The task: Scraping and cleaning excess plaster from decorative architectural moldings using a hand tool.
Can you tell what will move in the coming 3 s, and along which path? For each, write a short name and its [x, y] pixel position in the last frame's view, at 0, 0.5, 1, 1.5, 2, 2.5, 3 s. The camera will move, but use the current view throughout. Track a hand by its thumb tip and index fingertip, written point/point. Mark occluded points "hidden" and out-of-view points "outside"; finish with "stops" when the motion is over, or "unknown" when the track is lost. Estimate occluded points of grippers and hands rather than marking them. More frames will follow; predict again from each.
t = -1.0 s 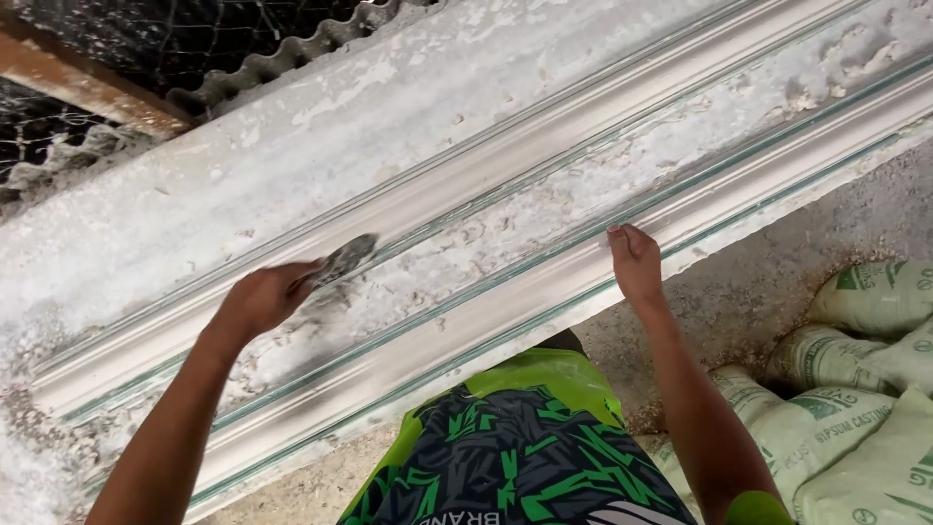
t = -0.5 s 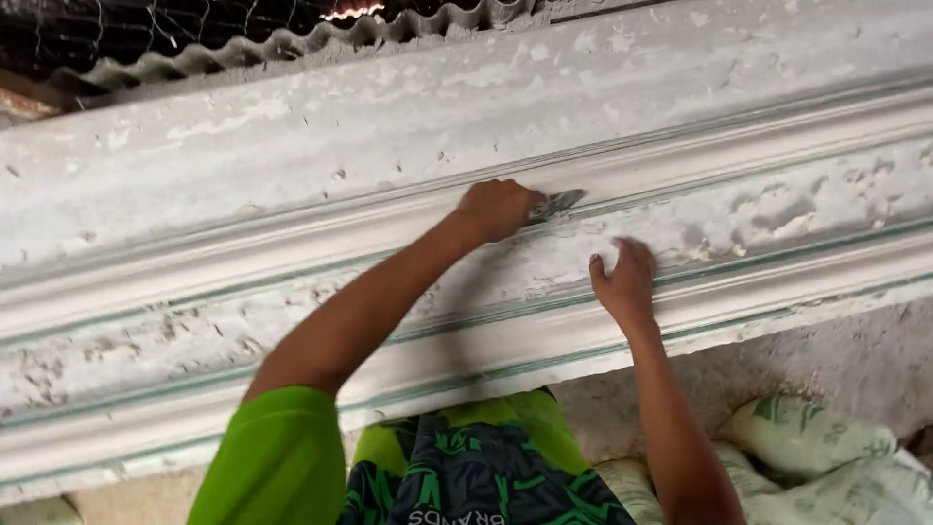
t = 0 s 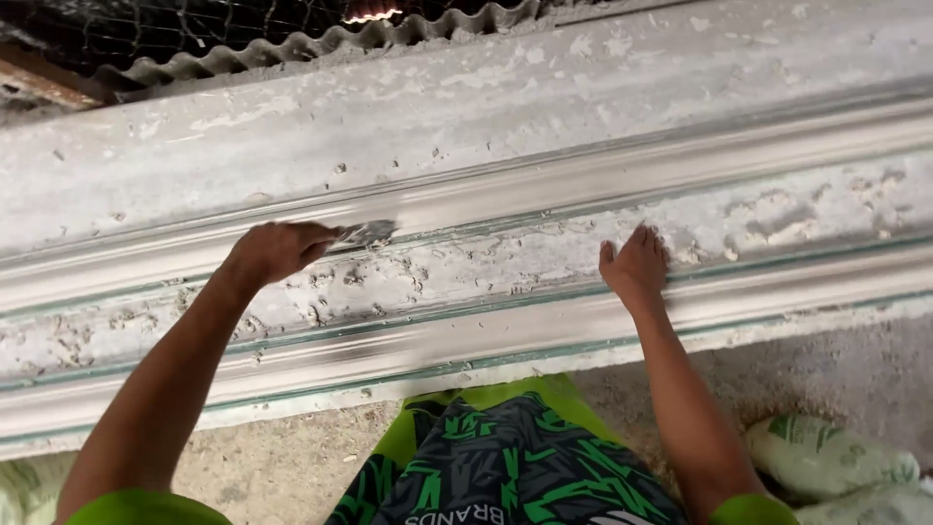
metal putty scraper: [359, 235] [543, 201] [485, 211] [701, 177] [661, 197] [770, 168] [778, 155]
left hand: [325, 247]/[338, 236] [506, 212]/[531, 203] [452, 221]/[464, 208] [670, 184]/[681, 179] [615, 218]/[645, 210] [734, 182]/[736, 181] [756, 161]/[757, 156]
right hand: [605, 242]/[641, 230] [619, 248]/[644, 229] [743, 261]/[743, 261] [818, 212]/[817, 203] [816, 203]/[814, 193] [907, 253]/[904, 239] outside

